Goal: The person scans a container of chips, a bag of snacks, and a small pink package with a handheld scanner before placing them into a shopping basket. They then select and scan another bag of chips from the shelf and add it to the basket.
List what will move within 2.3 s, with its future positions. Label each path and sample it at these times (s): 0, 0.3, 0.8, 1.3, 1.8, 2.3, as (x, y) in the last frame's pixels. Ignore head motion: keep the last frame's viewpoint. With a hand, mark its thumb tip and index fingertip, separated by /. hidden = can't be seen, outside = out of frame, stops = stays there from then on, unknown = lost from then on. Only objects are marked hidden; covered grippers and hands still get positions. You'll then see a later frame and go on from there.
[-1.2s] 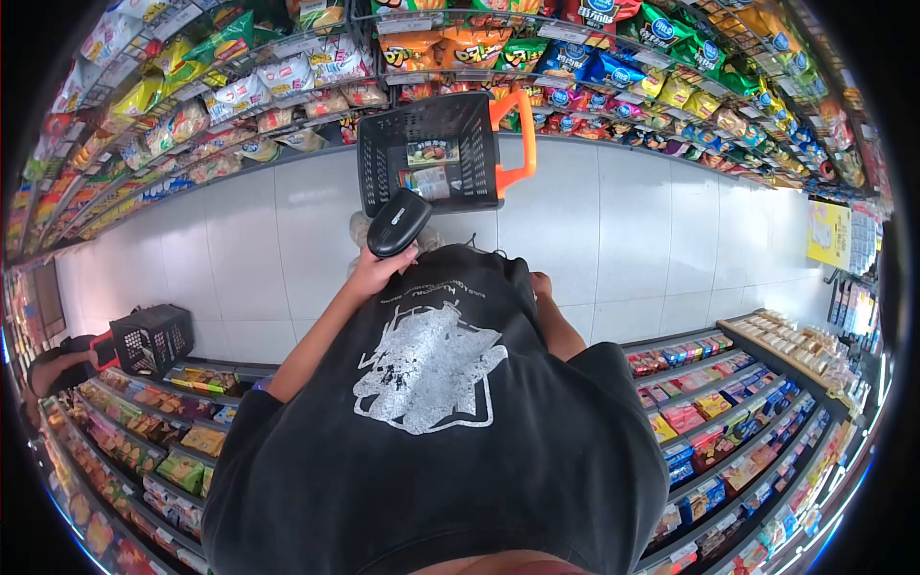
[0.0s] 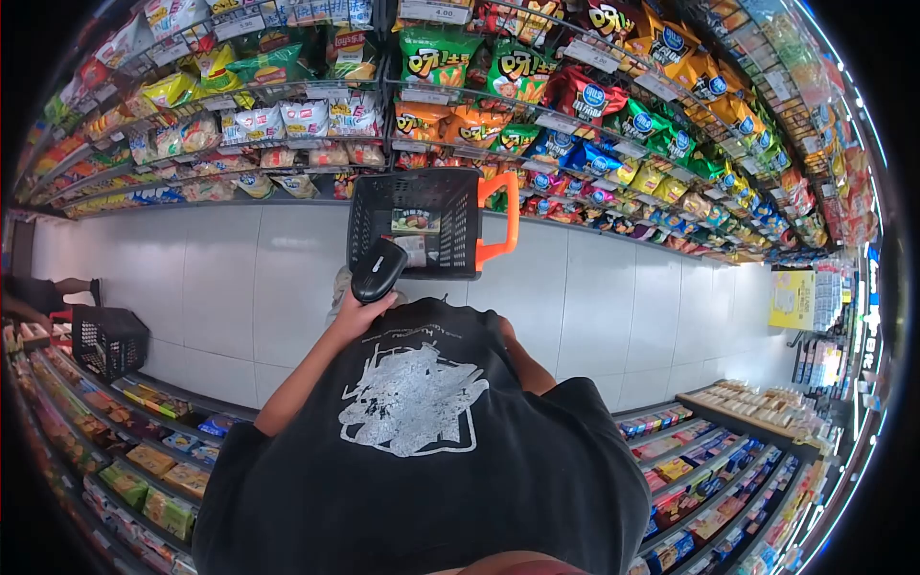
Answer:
black handheld barcode scanner: (378, 270) (375, 275) (379, 282) (379, 279) (360, 276) (345, 292)
left hand: (395, 298)/(392, 292) (393, 300)/(388, 291) (397, 308)/(390, 290) (396, 305)/(388, 287) (382, 300)/(371, 281) (366, 310)/(362, 298)
right hand: (485, 323)/(487, 322) (479, 314)/(480, 313) (479, 317)/(480, 316) (497, 220)/(501, 224) (553, 32)/(563, 27) outside

